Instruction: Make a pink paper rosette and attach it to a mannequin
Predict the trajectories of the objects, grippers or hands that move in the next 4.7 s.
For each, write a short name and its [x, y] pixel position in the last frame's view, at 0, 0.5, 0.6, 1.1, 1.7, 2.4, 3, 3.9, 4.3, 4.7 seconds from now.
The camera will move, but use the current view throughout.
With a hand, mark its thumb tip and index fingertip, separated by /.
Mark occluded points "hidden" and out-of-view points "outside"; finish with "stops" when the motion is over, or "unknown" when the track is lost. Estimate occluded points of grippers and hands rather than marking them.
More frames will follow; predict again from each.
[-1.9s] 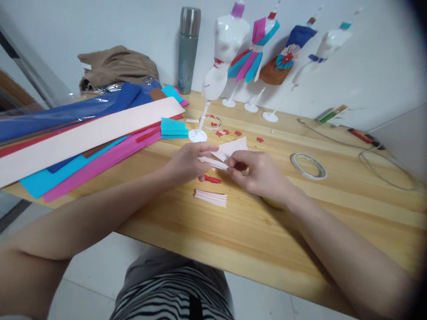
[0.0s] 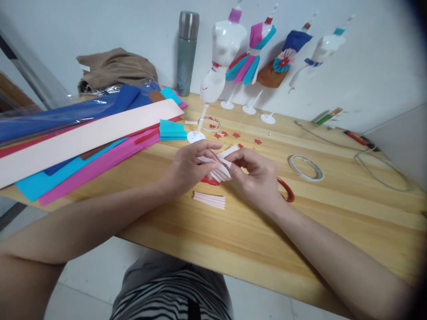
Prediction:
pale pink crepe paper piece: [220, 164] [218, 165] [218, 165] [218, 166] [220, 162] [222, 164] [220, 162] [221, 142] [226, 148] [226, 148]
left hand: [216, 165]/[221, 151] [216, 164]/[223, 150] [216, 165]/[222, 148] [215, 164]/[222, 149] [215, 158]/[214, 158] [219, 158]/[212, 159] [214, 156]/[211, 159] [223, 152]/[216, 153] [220, 151]/[212, 154] [219, 153]/[209, 153]
right hand: [225, 164]/[224, 167] [218, 169]/[220, 172] [219, 170]/[220, 173] [224, 167]/[220, 169] [228, 160]/[232, 161] [230, 156]/[237, 157] [229, 157]/[233, 159] [232, 154]/[240, 153] [231, 156]/[241, 158] [230, 158]/[247, 161]

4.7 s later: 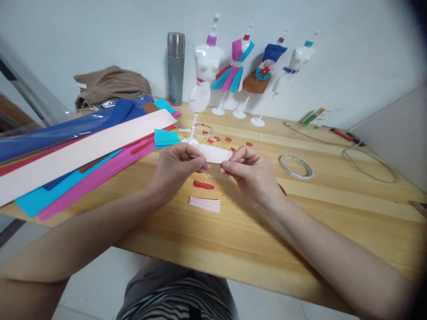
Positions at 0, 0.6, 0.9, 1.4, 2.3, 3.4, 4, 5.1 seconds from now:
pale pink crepe paper piece: [215, 155] [212, 154] [213, 156] [214, 155] [215, 160] [239, 134] [249, 126] [242, 130]
left hand: [209, 159]/[200, 160] [204, 157]/[196, 158] [202, 159]/[203, 159] [207, 170]/[208, 157] [206, 158]/[204, 160] [239, 116]/[225, 117] [239, 109]/[234, 111] [237, 119]/[230, 123]
right hand: [219, 163]/[235, 165] [221, 162]/[226, 158] [220, 165]/[225, 166] [215, 166]/[221, 160] [223, 159]/[225, 161] [247, 110]/[250, 120] [262, 112]/[263, 110] [258, 117]/[256, 118]

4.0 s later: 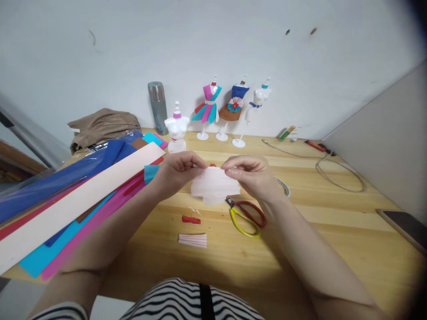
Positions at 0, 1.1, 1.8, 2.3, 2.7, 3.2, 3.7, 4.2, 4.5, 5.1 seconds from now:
pale pink crepe paper piece: [215, 184] [211, 185] [209, 184] [209, 184] [210, 182] [211, 163] [212, 166] [211, 162] stops
left hand: [205, 171]/[203, 171] [207, 175]/[202, 177] [199, 173]/[200, 175] [198, 171]/[201, 175] [199, 170]/[201, 173] [204, 167]/[203, 167] [205, 170]/[201, 171] [202, 166]/[200, 160] [200, 166]/[203, 158] [199, 165]/[205, 165]
right hand: [223, 172]/[224, 169] [222, 175]/[221, 174] [216, 172]/[213, 170] [220, 171]/[223, 175] [218, 170]/[224, 172] [221, 167]/[226, 169] [222, 170]/[230, 172] [221, 166]/[221, 161] [221, 166]/[221, 160] [222, 167]/[216, 166]

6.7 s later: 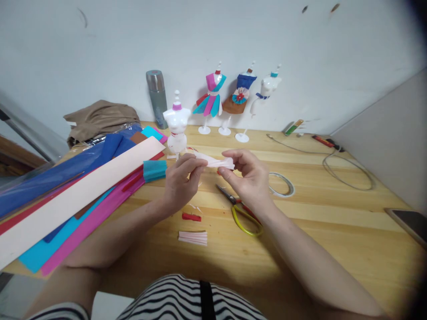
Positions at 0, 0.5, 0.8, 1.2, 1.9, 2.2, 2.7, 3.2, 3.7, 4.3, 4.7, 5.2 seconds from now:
pale pink crepe paper piece: [213, 162] [213, 162] [212, 164] [213, 164] [211, 173] [211, 170] [216, 169] [211, 170] [212, 174] [214, 169] [213, 163] [213, 162]
right hand: [219, 168]/[222, 160] [218, 167]/[221, 168] [217, 168]/[219, 168] [224, 166]/[225, 161] [220, 174]/[221, 179] [232, 169]/[232, 171] [213, 175]/[214, 165] [216, 170]/[220, 173] [217, 171]/[222, 175] [219, 169]/[226, 172] [222, 176]/[224, 160] [218, 171]/[223, 166]

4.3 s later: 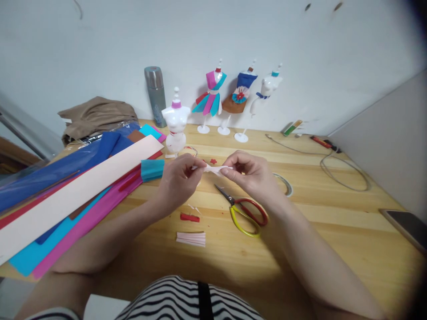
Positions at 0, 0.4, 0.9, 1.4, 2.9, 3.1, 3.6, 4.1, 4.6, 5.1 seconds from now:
pale pink crepe paper piece: [213, 169] [212, 163] [212, 163] [213, 163] [211, 158] [211, 161] [210, 158] [208, 157] [212, 156] [208, 155]
left hand: [200, 169]/[205, 170] [199, 163]/[207, 168] [198, 164]/[207, 167] [202, 167]/[204, 166] [200, 166]/[205, 162] [200, 165]/[204, 162] [199, 165]/[204, 162] [202, 166]/[201, 164] [204, 167]/[201, 166] [198, 165]/[206, 159]
right hand: [219, 169]/[225, 173] [222, 177]/[224, 161] [218, 172]/[223, 167] [220, 166]/[225, 168] [225, 166]/[219, 166] [224, 167]/[219, 167] [225, 165]/[221, 168] [222, 167]/[225, 171] [222, 168]/[232, 171] [224, 167]/[216, 164]

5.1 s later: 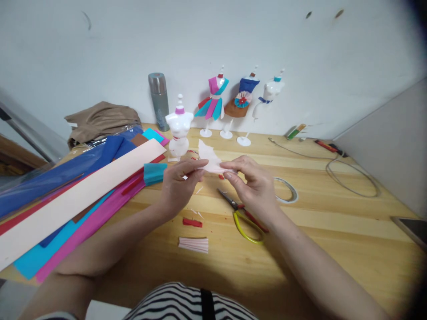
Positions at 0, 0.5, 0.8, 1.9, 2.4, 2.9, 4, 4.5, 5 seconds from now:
pale pink crepe paper piece: [211, 160] [211, 165] [215, 168] [215, 154] [217, 158] [214, 162] [214, 158] [215, 161] [216, 164]
left hand: [201, 170]/[209, 164] [202, 168]/[208, 167] [201, 169]/[207, 170] [204, 172]/[207, 173] [210, 174]/[206, 174] [206, 174]/[211, 167] [210, 170]/[202, 171] [206, 173]/[203, 172] [212, 178]/[207, 162]
right hand: [227, 171]/[219, 168] [228, 169]/[226, 174] [226, 171]/[227, 174] [221, 176]/[220, 175] [221, 175]/[229, 179] [221, 175]/[218, 169] [221, 173]/[222, 174] [220, 175]/[224, 176] [221, 174]/[226, 176]

